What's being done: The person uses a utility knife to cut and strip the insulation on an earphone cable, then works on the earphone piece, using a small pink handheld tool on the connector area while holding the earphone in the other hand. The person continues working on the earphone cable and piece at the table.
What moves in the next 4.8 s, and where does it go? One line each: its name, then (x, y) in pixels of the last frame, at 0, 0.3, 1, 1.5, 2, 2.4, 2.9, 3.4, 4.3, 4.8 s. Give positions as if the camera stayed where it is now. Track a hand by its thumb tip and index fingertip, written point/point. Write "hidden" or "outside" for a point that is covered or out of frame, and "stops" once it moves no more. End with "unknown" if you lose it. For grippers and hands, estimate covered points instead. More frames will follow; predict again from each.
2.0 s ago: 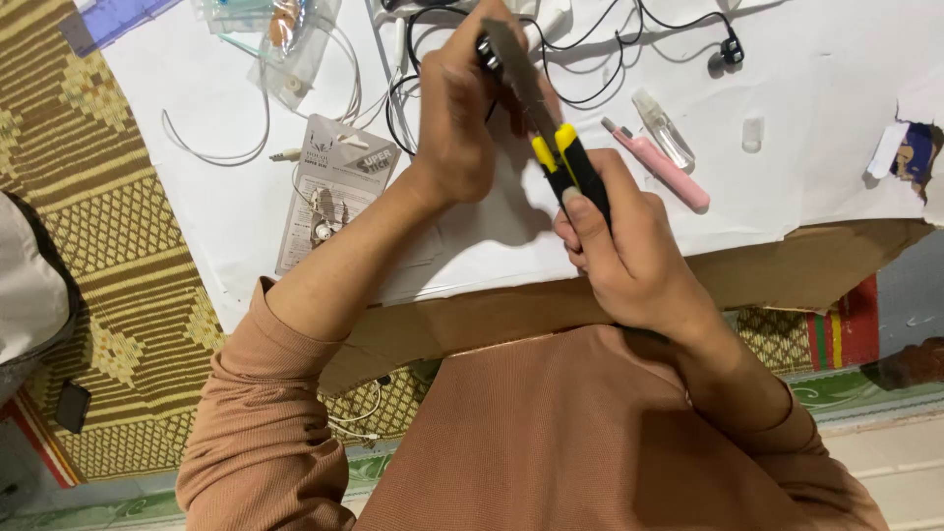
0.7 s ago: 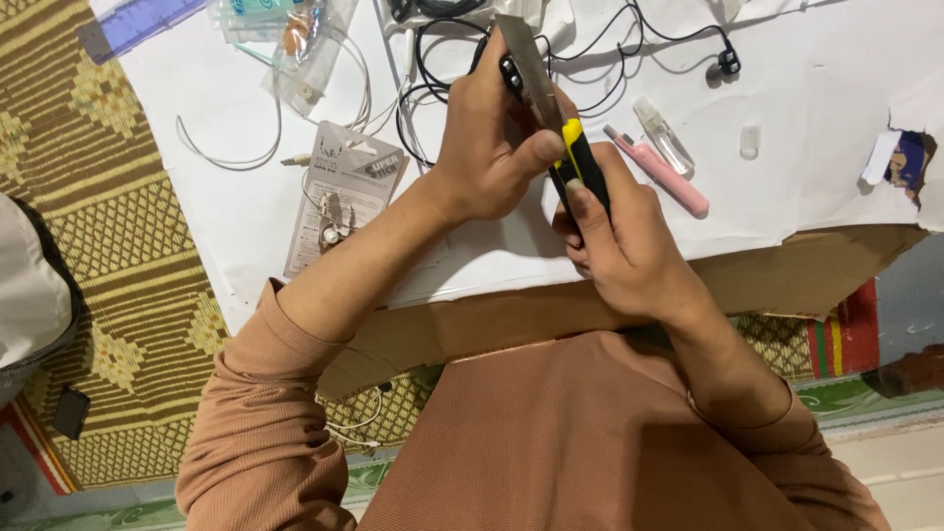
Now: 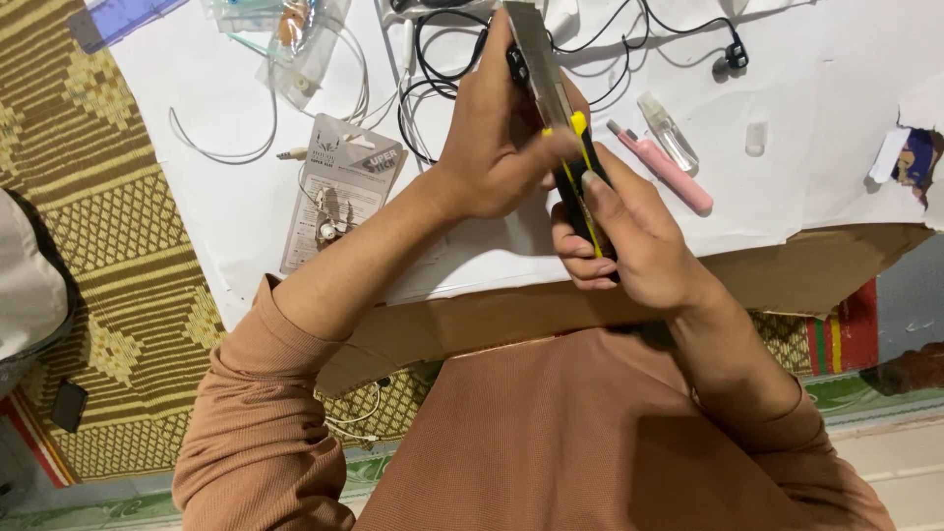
yellow and black utility knife: (569, 145) (572, 145) (610, 164) (613, 158) (618, 128) (605, 98) (619, 91) (612, 97) (625, 121) (627, 229)
black wired earphones: (516, 63) (523, 65) (555, 109) (561, 95) (576, 48) (573, 11) (574, 31) (561, 37) (574, 43) (591, 178)
left hand: (572, 129)/outside (516, 69)/(571, 37) (562, 133)/(531, 116) (572, 120)/(544, 109) (579, 74)/(589, 27) (528, 34)/outside (528, 47)/(582, 23) (514, 49)/(570, 25) (569, 79)/(570, 2) (569, 260)/(556, 228)
right hand: (591, 180)/(547, 179) (599, 173)/(550, 191) (628, 190)/(601, 228) (625, 192)/(601, 219) (617, 178)/(617, 165) (607, 152)/(633, 107) (620, 140)/(620, 120) (611, 144)/(611, 133) (626, 171)/(599, 151) (639, 277)/(647, 234)

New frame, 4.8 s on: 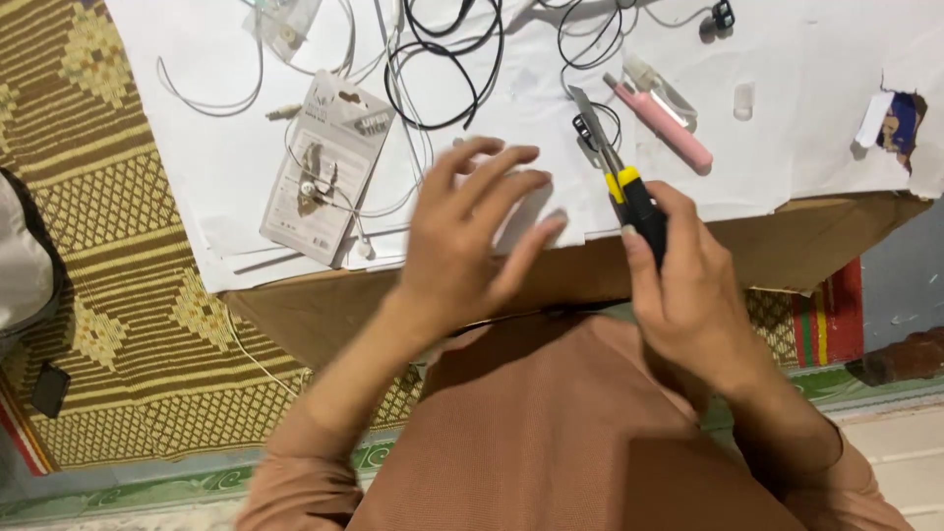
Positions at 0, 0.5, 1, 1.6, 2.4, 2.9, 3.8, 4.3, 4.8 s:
yellow and black utility knife: (622, 183) (598, 223) (603, 223) (680, 184) (856, 146) (639, 114) (648, 88) (636, 88) (633, 93)
black wired earphones: (584, 128) (569, 166) (561, 168) (584, 195) (542, 181) (552, 206) (560, 191) (551, 189) (551, 192)
left hand: (560, 214)/(546, 179) (561, 182)/(556, 152) (564, 178)/(549, 158) (602, 213)/(584, 165) (555, 197)/(540, 180) (542, 208)/(558, 184) (565, 214)/(540, 178) (555, 209)/(543, 176) (548, 211)/(548, 180)
right hand: (636, 235)/(644, 187) (609, 272)/(619, 211) (609, 269)/(613, 211) (665, 242)/(683, 202) (818, 213)/(834, 179) (590, 198)/(615, 161) (583, 182)/(616, 134) (573, 187)/(607, 134) (572, 193)/(604, 137)

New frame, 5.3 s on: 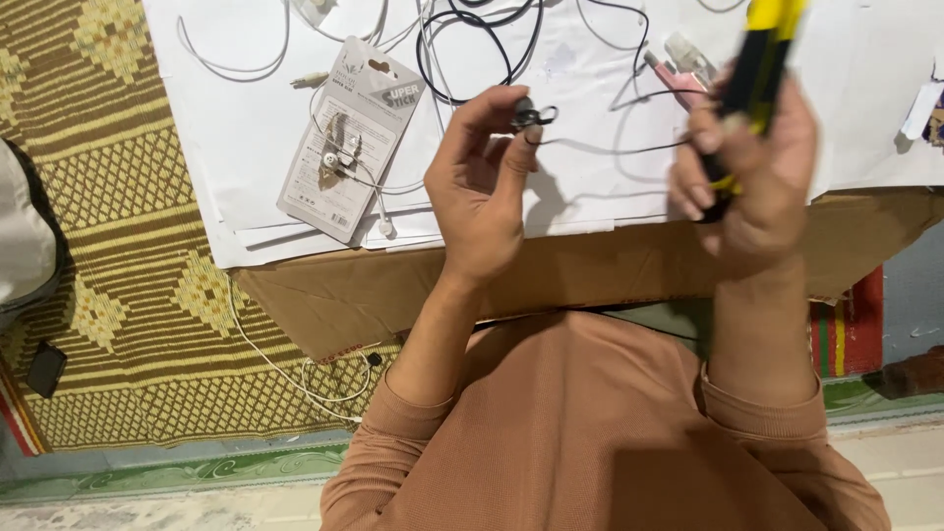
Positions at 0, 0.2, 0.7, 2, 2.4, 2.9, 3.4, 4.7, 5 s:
yellow and black utility knife: (767, 37) (872, 33) (924, 53) (668, 60) (620, 186) (617, 192) stops
black wired earphones: (528, 117) (511, 113) (550, 118) (546, 97) (528, 89) (539, 91) stops
left hand: (541, 137)/(524, 92) (528, 129)/(508, 87) (568, 146)/(545, 100) (536, 112)/(550, 61) (511, 106)/(536, 66) (525, 108)/(547, 72) (527, 109)/(543, 70) stops
right hand: (732, 129)/(727, 86) (814, 76)/(836, 47) (874, 33)/(903, 35) (643, 128)/(639, 94) (630, 231)/(632, 204) (628, 234)/(635, 211) (623, 236)/(635, 212) (620, 239)/(631, 198) (622, 239)/(627, 202)

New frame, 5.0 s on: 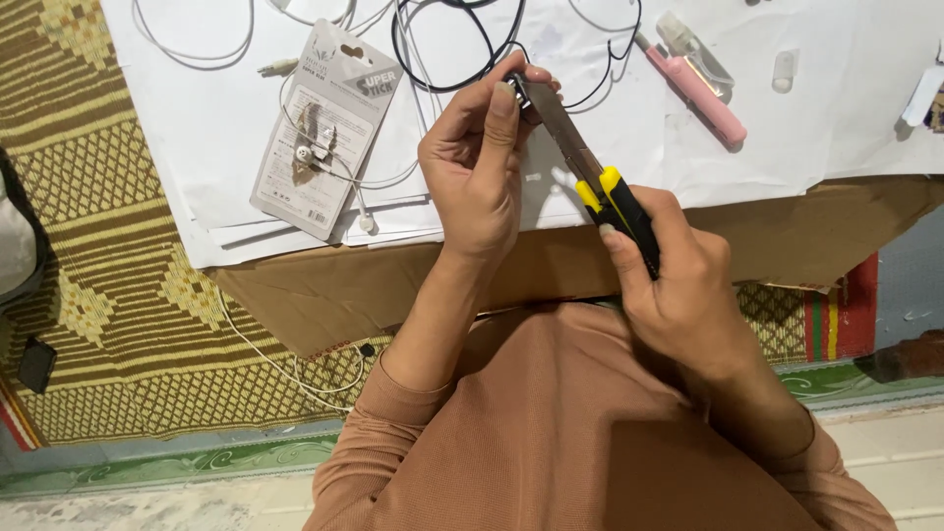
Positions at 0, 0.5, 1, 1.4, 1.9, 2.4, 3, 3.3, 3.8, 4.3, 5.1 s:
yellow and black utility knife: (600, 189) (606, 182) (619, 200) (635, 216) (600, 138) (586, 114) (583, 109) (654, 266) (625, 217) (589, 116) (597, 247)
black wired earphones: (518, 90) (527, 93) (550, 122) (566, 138) (565, 141) (565, 114) (568, 96) (564, 100) (564, 96) (560, 94) (533, 93)
left hand: (507, 104)/(519, 63) (520, 99)/(525, 60) (532, 125)/(548, 99) (554, 134)/(565, 125) (557, 143)/(545, 142) (558, 120)/(568, 75) (559, 109)/(568, 74) (551, 110)/(567, 77) (555, 111)/(569, 73) (553, 113)/(561, 73) (513, 101)/(536, 68)
right hand: (611, 235)/(616, 196) (619, 224)/(607, 215) (611, 210)/(596, 202) (594, 163)/(597, 209) (604, 146)/(630, 191) (585, 132)/(590, 158) (580, 125)/(571, 103) (574, 128)/(562, 163) (576, 128)/(576, 175) (579, 130)/(564, 156) (587, 182)/(549, 202)

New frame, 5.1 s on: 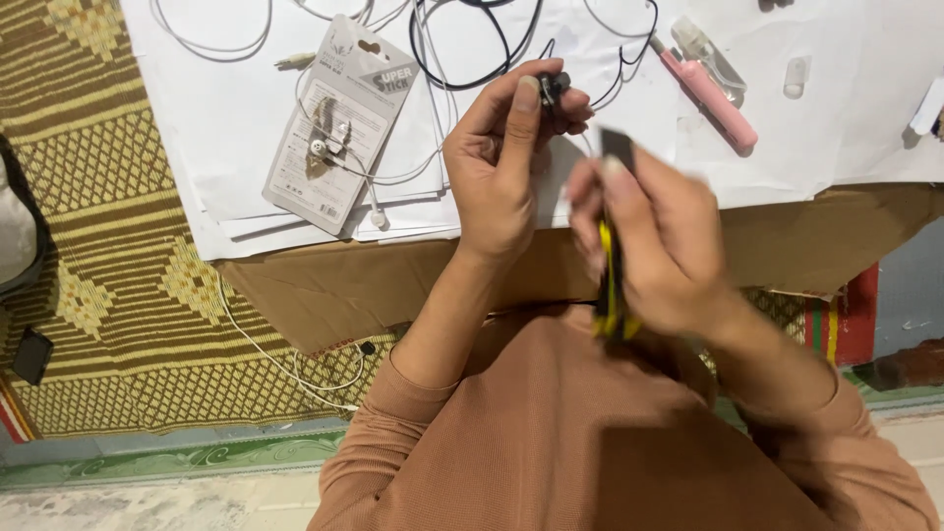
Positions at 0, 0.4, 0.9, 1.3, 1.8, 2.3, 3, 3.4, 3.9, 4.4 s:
yellow and black utility knife: (611, 243) (591, 325) (623, 181) (611, 178) (610, 174) (611, 177) (599, 176) (596, 176) (599, 170) (612, 165)
black wired earphones: (552, 90) (551, 89) (568, 86) (568, 98) (568, 92) (570, 97) (558, 86) (558, 90) (563, 96) (569, 92)
left hand: (532, 97)/(555, 67) (530, 97)/(558, 65) (553, 94)/(574, 67) (557, 101)/(569, 76) (555, 93)/(568, 68) (558, 102)/(571, 76) (558, 102)/(563, 85) (560, 102)/(561, 84) (554, 100)/(563, 80) (561, 97)/(565, 73)
right hand: (604, 178)/(563, 198) (590, 354)/(554, 329) (610, 205)/(598, 185) (599, 203)/(590, 185) (601, 201)/(587, 180) (599, 203)/(591, 182) (587, 199)/(584, 180) (580, 197)/(578, 182) (583, 193)/(580, 178) (606, 189)/(600, 166)

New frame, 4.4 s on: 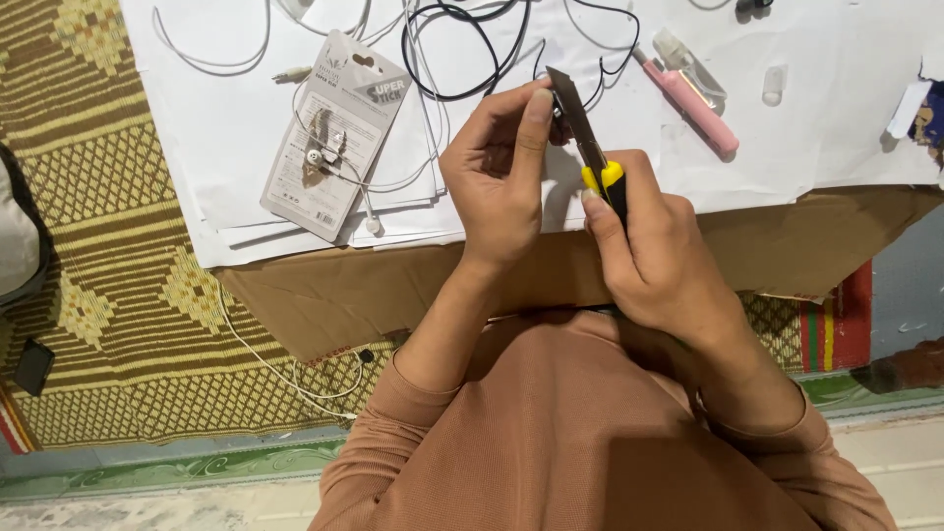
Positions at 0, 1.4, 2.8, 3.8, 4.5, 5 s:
yellow and black utility knife: (602, 177) (599, 175) (584, 161) (577, 163) (571, 183) (573, 168)
black wired earphones: (558, 108) (555, 104) (555, 106) (541, 106) (521, 98) (531, 98)
left hand: (549, 113)/(554, 90) (544, 109)/(554, 95) (549, 109)/(552, 90) (534, 108)/(537, 83) (512, 103)/(526, 91) (522, 107)/(531, 104)
right hand: (596, 201)/(590, 178) (589, 200)/(587, 172) (579, 204)/(584, 144) (577, 207)/(582, 147) (568, 219)/(568, 170) (568, 204)/(566, 152)

